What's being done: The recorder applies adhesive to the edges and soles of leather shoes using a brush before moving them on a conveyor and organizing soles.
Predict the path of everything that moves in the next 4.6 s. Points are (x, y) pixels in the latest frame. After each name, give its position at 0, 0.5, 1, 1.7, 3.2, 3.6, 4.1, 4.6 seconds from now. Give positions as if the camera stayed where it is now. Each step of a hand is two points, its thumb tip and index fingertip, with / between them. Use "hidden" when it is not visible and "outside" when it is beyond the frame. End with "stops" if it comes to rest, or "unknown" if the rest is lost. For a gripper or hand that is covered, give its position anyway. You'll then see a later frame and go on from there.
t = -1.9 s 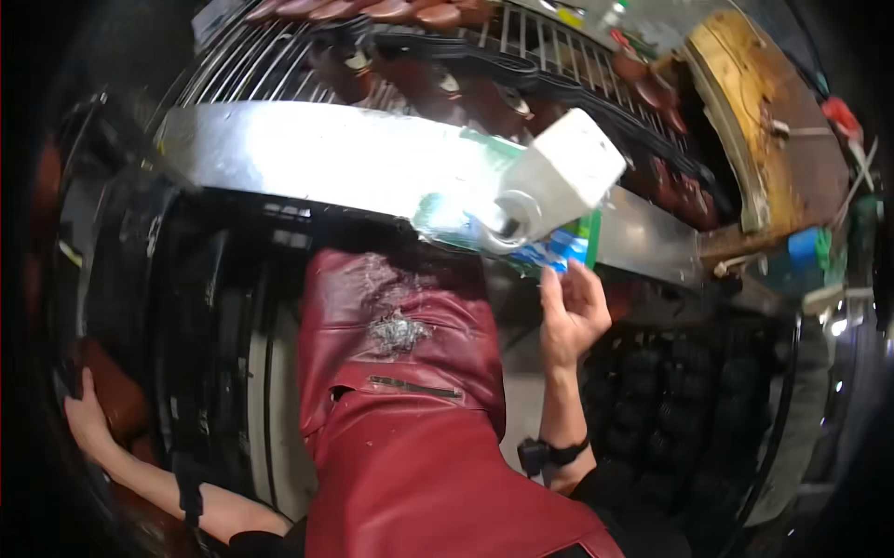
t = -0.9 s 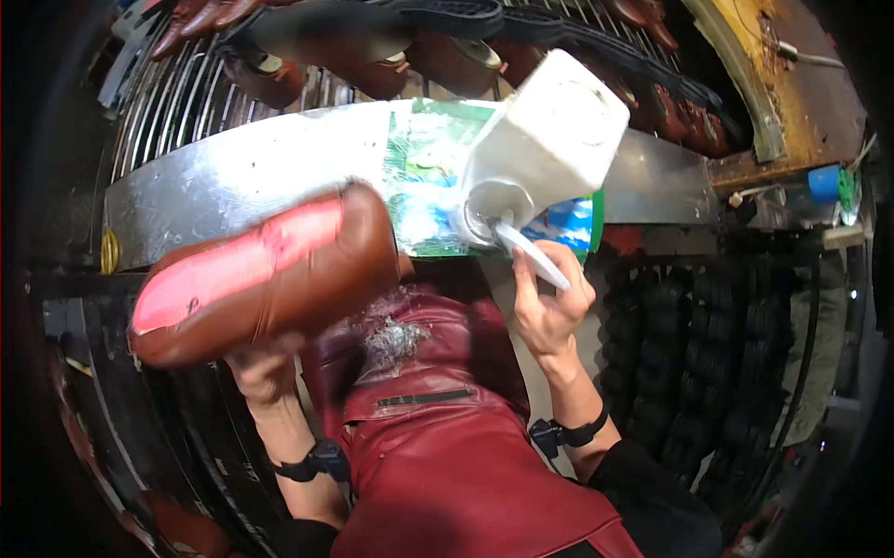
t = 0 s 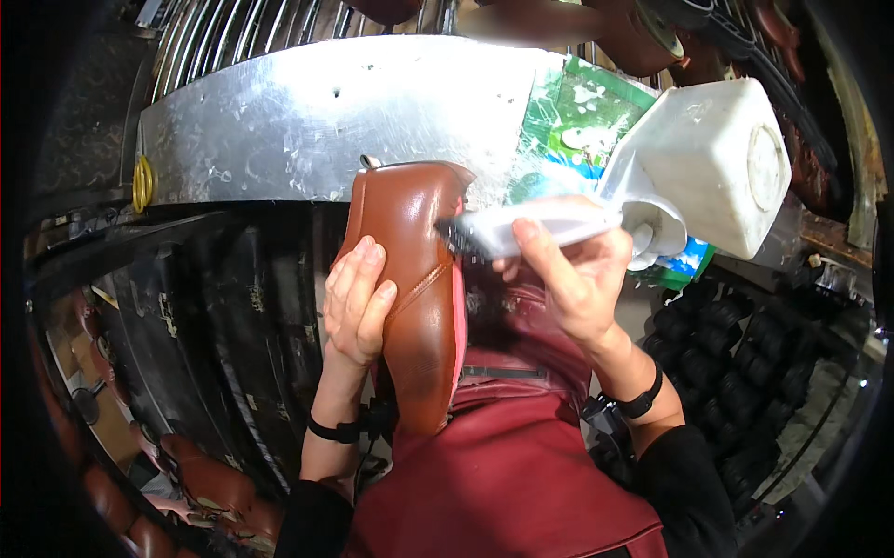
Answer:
white glue brush with black bristles: (528, 229) (529, 262) (522, 454) (607, 443) (609, 307) (554, 434) (612, 418) (674, 405)
brown leather shoe: (412, 286) (415, 299) (427, 312) (441, 267) (460, 317) (439, 310) (415, 295) (420, 277)
left hand: (393, 284)/(385, 279) (391, 276)/(389, 269) (399, 274)/(398, 255) (374, 220)/(389, 160) (393, 346)/(405, 269) (373, 295)/(395, 235) (343, 255)/(378, 226) (384, 284)/(399, 225)
right hand: (522, 227)/(517, 214) (526, 269)/(522, 260) (525, 482)/(511, 447) (589, 492)/(599, 472) (645, 318)/(627, 311) (545, 457)/(553, 440) (588, 495)/(591, 464) (669, 490)/(660, 510)

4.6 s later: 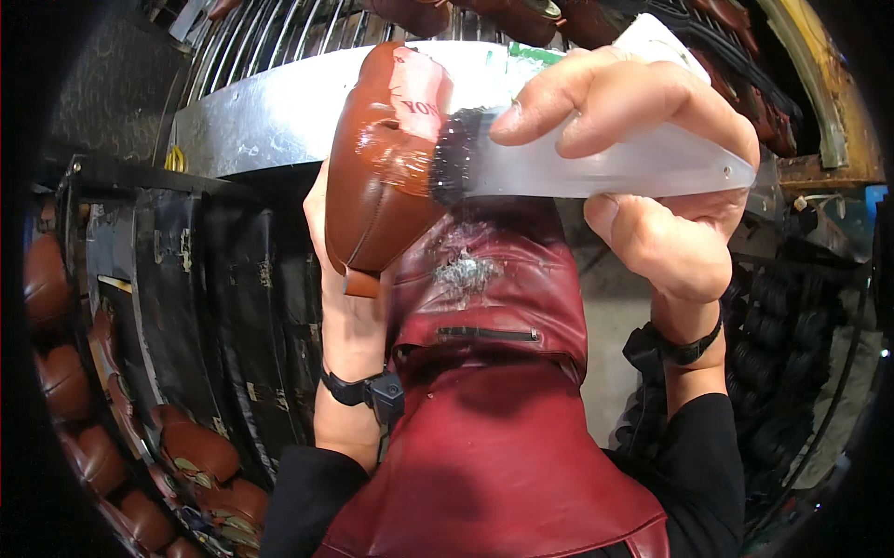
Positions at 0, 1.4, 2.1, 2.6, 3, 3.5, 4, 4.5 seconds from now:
white glue brush with black bristles: (590, 158) (529, 143) (614, 148) (609, 162) (590, 156) (472, 106) (504, 282) (539, 251)
brown leather shoe: (391, 160) (336, 22) (354, 2) stops
brown leather shoe: hidden hidden (181, 434) (210, 416) (393, 227) (400, 211) (404, 213) (421, 205)
left hand: (364, 159)/(378, 132) outside (205, 430)/(186, 443) (214, 443)/(206, 415) (359, 223)/(349, 188) (393, 219)/(389, 203) (396, 205)/(389, 176) (410, 187)/(394, 137)
right hand: (622, 214)/(572, 145) (529, 156)/(537, 131) (643, 138)/(627, 135) (600, 157)/(605, 151) (612, 144)/(594, 151) (465, 95)/(461, 102) (497, 301)/(494, 280) (533, 245)/(530, 236)

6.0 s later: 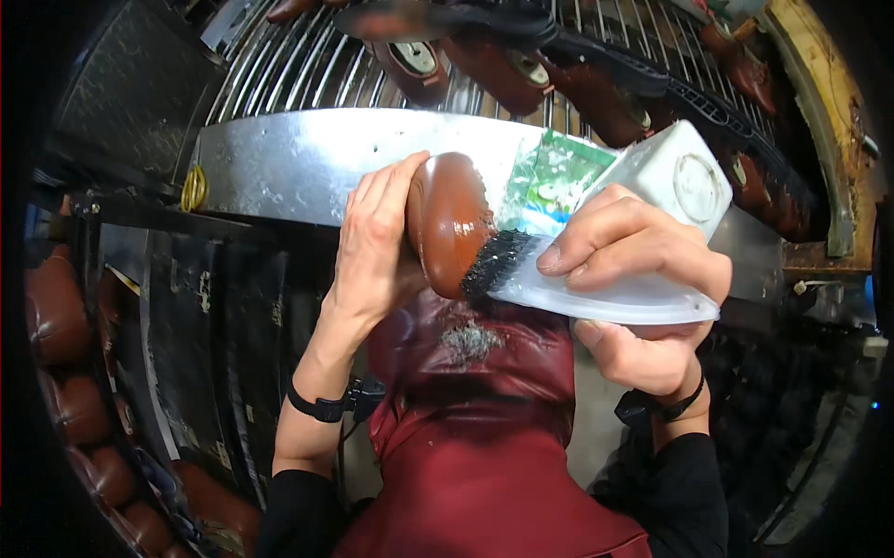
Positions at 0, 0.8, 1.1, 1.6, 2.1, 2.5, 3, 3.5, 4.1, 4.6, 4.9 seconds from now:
white glue brush with black bristles: (587, 282) (615, 283) (607, 277) (535, 353) (538, 408) (588, 393) (553, 262) (593, 269) (589, 261) (616, 278) (607, 273)
brown leather shoe: (450, 223) (444, 273) (465, 309) (452, 320) (440, 315) (456, 314) (441, 273) (365, 68) (358, 71) stops
brown leather shoe: hidden hidden hidden hidden hidden hidden hidden hidden hidden (218, 497) (322, 352)
left hand: (429, 236)/(425, 154) (403, 314)/(397, 254) (420, 350)/(418, 295) (400, 311)/(423, 277) (394, 278)/(417, 262) (397, 272)/(434, 264) (384, 245)/(407, 226) (365, 40)/(342, 39) (216, 437)/(197, 439) (227, 506)/(202, 488) (300, 374)/(285, 339)
right hand: (590, 335)/(580, 280) (608, 274)/(609, 270) (640, 267)/(620, 272) (548, 353)/(535, 348) (529, 418)/(531, 394) (589, 418)/(575, 386) (564, 262)/(554, 260) (614, 264)/(601, 267) (617, 251)/(593, 255) (616, 272)/(616, 267) (605, 269)/(599, 270)

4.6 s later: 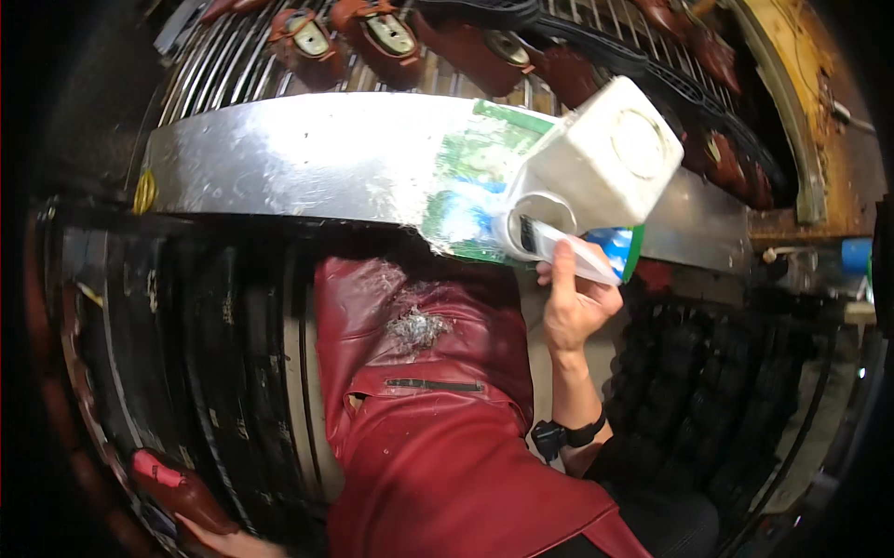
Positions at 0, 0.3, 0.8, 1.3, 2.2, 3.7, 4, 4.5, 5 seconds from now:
white glue brush with black bristles: (566, 251) (555, 245) (443, 250) (444, 246) (474, 383) (508, 287) (454, 375) (470, 377) (493, 236)
brown leather shoe: (182, 491) (267, 329) (362, 272) (356, 284) (373, 272) (391, 292) (373, 283) (356, 276) (365, 256)
left hand: (190, 500)/(166, 482) (244, 355)/(230, 320) (354, 284)/(350, 278) (353, 279)/(348, 267) (352, 242)/(355, 198) (331, 316)/(343, 267) (320, 269)/(336, 238) (308, 237)/(330, 221) (340, 321)/(336, 299)
right hand: (566, 245)/(567, 239) (553, 241)/(547, 243) (445, 239)/(438, 241) (443, 242)/(440, 239) (467, 411)/(462, 370) (527, 284)/(510, 277) (447, 382)/(446, 367) (453, 392)/(456, 366) (490, 241)/(471, 214)

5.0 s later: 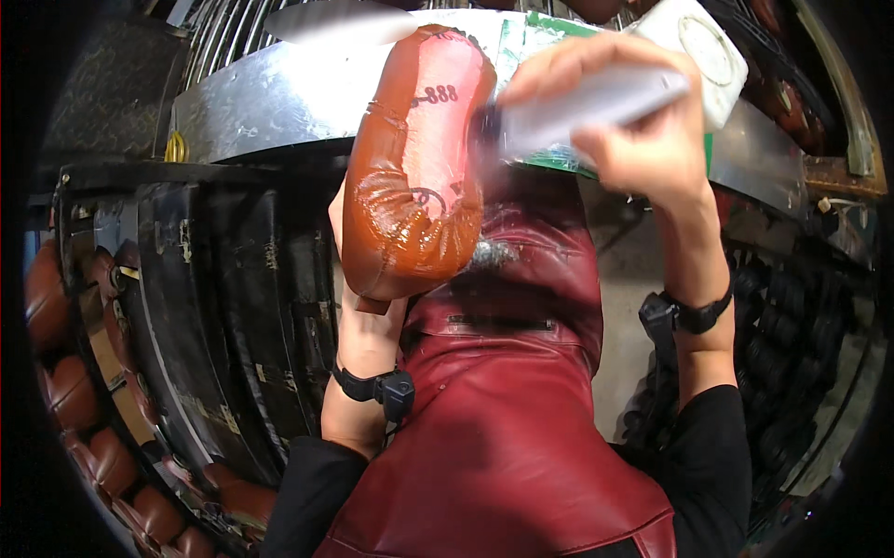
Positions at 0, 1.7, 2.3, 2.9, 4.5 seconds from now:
white glue brush with black bristles: (576, 112) (596, 147) (619, 152) (483, 125) (538, 62)
brown leather shoe: (416, 167) outside stops
brown leather shoe: hidden (241, 500) (289, 257) (397, 194) (410, 116)
left hand: (390, 248)/(385, 224) (242, 519)/(226, 508) (333, 275)/(282, 224) (375, 205)/(374, 183) (353, 136)/(349, 43)
right hand: (573, 115)/(546, 88) (615, 138)/(599, 128) (635, 140)/(617, 144) (485, 109)/(479, 113) (548, 132)/(543, 57)

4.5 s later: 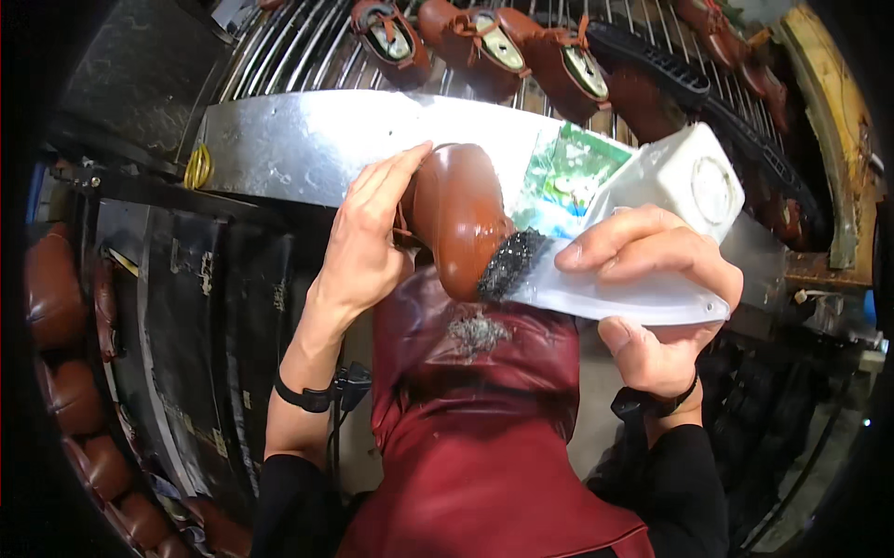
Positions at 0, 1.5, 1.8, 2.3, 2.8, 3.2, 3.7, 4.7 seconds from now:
white glue brush with black bristles: (601, 283) (567, 338) (528, 430) (573, 408) (558, 228) (583, 242) (587, 230) (647, 280)
brown leather shoe: (458, 219) (441, 310) (439, 285) (440, 272) (438, 260) (334, 71) (367, 43) (367, 43)
left hand: (408, 227)/(426, 145) (403, 320)/(421, 272) (393, 275)/(414, 243) (391, 245)/(425, 241) (399, 236)/(427, 221) (317, 44)/(300, 44) (346, 73)/(309, 81) (306, 375)/(286, 355)
right hand: (595, 337)/(603, 275) (588, 333)/(575, 332) (534, 427)/(529, 415) (557, 426)/(565, 395) (586, 217)/(568, 225) (612, 242)/(588, 243) (623, 233)/(609, 217) (640, 274)/(647, 266)

